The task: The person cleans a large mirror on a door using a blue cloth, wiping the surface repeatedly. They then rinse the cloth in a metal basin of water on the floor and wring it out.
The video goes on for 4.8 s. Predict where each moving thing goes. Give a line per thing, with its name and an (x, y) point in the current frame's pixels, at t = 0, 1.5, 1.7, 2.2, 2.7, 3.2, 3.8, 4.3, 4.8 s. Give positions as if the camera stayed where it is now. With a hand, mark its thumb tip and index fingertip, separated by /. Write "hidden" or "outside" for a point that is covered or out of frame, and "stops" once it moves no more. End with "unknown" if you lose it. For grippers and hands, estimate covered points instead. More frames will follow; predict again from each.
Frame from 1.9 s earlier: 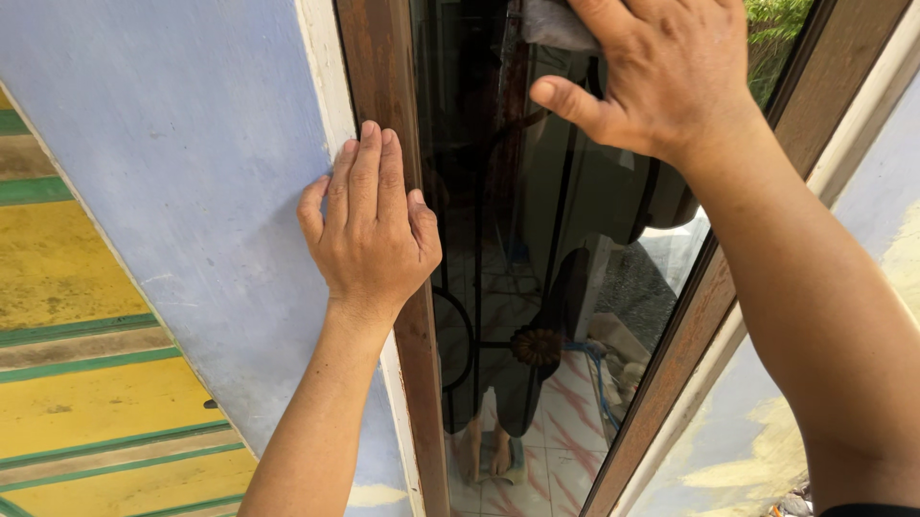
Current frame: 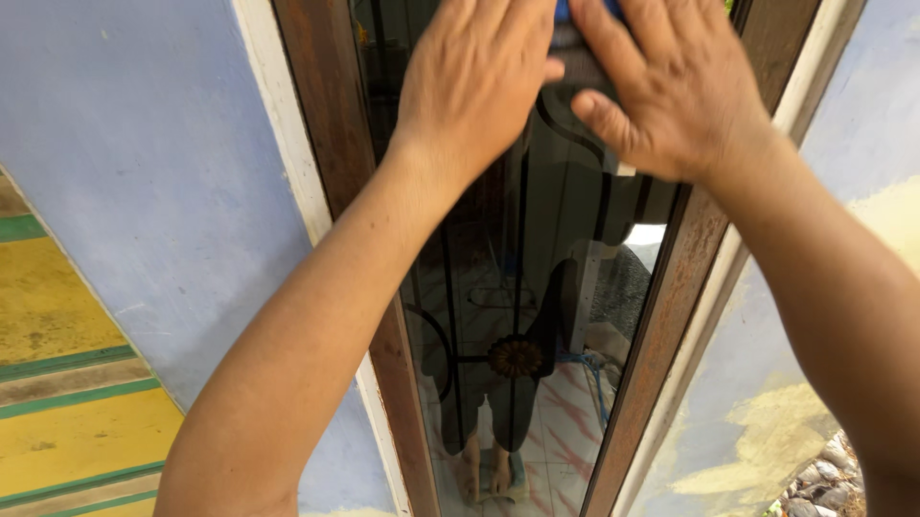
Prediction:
blue and grey cloth: (578, 32) (553, 423) (549, 445) (541, 479) (538, 514) outside outside (591, 480) (666, 267)
right hand: (578, 108)/(582, 1) (587, 451)/(565, 427) (583, 471)/(562, 443) (564, 505)/(552, 480) outside outside outside (579, 484)/(610, 465) (635, 318)/(660, 291)

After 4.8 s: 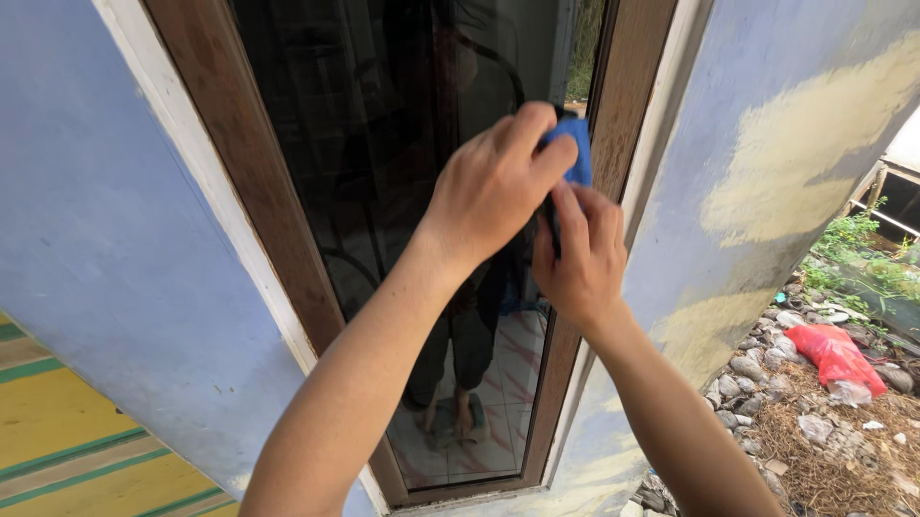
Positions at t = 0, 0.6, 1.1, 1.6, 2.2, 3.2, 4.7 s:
blue and grey cloth: (568, 155) outside outside outside outside (536, 203) (519, 380)
left hand: (555, 157)/(555, 150) (409, 78)/(420, 20) (282, 75)/(235, 8) (225, 36)/outside (232, 84)/(205, 17) (292, 283)/(282, 249) (333, 376)/(328, 348)
right hand: (550, 219)/(563, 178) (549, 7)/outside unknown

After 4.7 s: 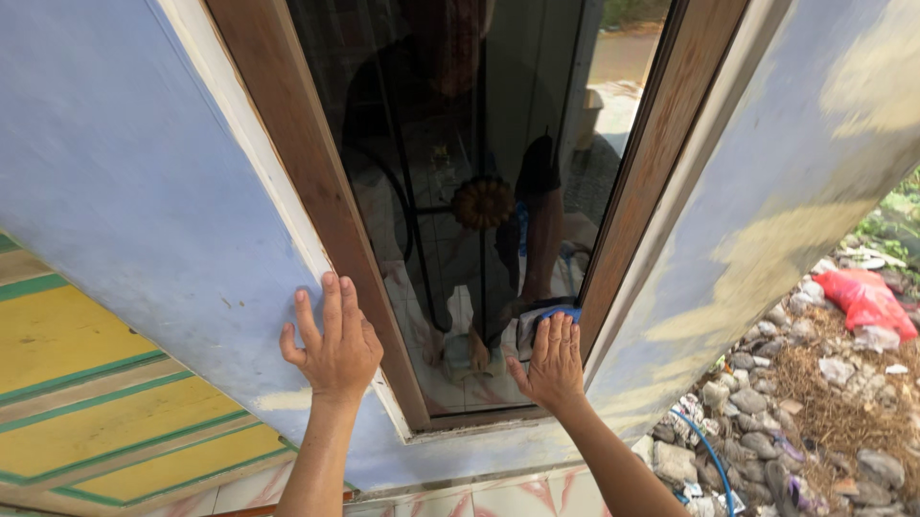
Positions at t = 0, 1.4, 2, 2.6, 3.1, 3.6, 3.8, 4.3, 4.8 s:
blue and grey cloth: (542, 325) (519, 412) (505, 374) (509, 329) (501, 403) (497, 319) (491, 245) (469, 352) (470, 405)
left hand: (347, 311)/(341, 281) (359, 361)/(362, 335) (363, 364)/(367, 339) (369, 361)/(375, 337) (368, 358)/(374, 334) (375, 357)/(378, 334) stops
right hand: (510, 360)/(547, 320) (480, 435)/(520, 404) (488, 401)/(499, 369) (514, 370)/(498, 340) (507, 425)/(490, 409) (512, 367)/(479, 344) (500, 306)/(471, 263) (481, 387)/(453, 368) (485, 431)/(460, 416)

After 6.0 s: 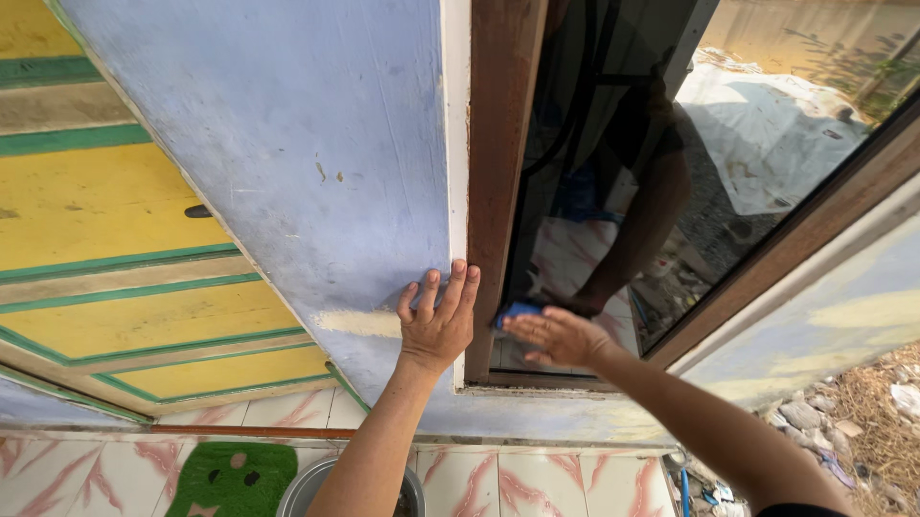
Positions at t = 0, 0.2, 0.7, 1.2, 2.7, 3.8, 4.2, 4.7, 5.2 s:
blue and grey cloth: (522, 316) (512, 354) (510, 354) (543, 272) outside outside outside outside outside
left hand: (459, 290)/(473, 266) (461, 289)/(474, 265) (459, 290)/(473, 265) (467, 258)/(477, 219) outside outside outside outside outside
right hand: (526, 362)/(503, 330) (524, 388)/(500, 364) (530, 383)/(503, 362) (563, 321)/(523, 287) (582, 38)/outside outside outside outside outside

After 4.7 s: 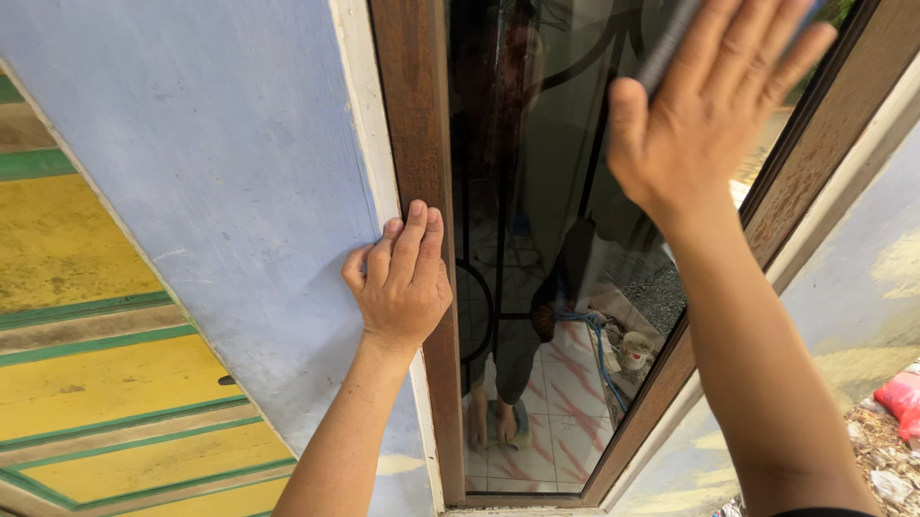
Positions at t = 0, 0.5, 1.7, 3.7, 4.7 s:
blue and grey cloth: (704, 32) (490, 206) hidden hidden (483, 365)
left hand: (424, 241)/(432, 211) (422, 242)/(430, 213) (425, 169)/(431, 145) (424, 92)/(412, 74) (423, 272)/(423, 250)
right hand: (622, 83)/outside (451, 280)/(474, 203) unknown

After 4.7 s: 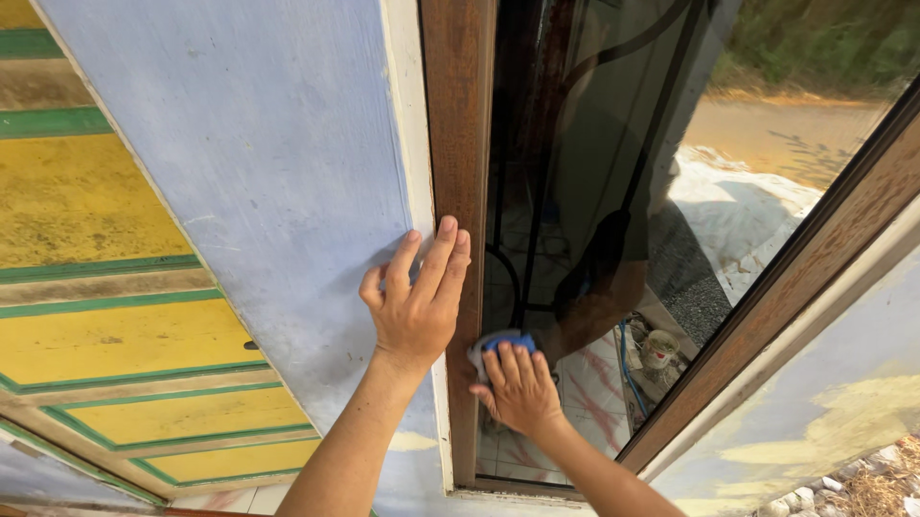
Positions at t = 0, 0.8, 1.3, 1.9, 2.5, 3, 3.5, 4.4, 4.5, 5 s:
blue and grey cloth: (503, 352) (566, 68) outside (872, 3) (917, 14) (796, 176) (701, 318) (617, 417) (615, 418) (597, 430)
left hand: (455, 254)/(457, 232) (467, 172)/(478, 134) (475, 163)/(476, 130) (481, 165)/(474, 130) (483, 169)/(473, 128) (483, 171)/(473, 128) (478, 260)/(474, 232) (448, 353)/(452, 330) (447, 360)/(452, 338) (443, 391)/(447, 370)
right hand: (474, 389)/(490, 349) (513, 148)/(543, 62) outside (856, 29)/outside (788, 90)/outside (706, 223)/(806, 169) (655, 332)/(706, 307) (593, 433)/(621, 415) (592, 435)/(619, 417) (576, 438)/(607, 427)

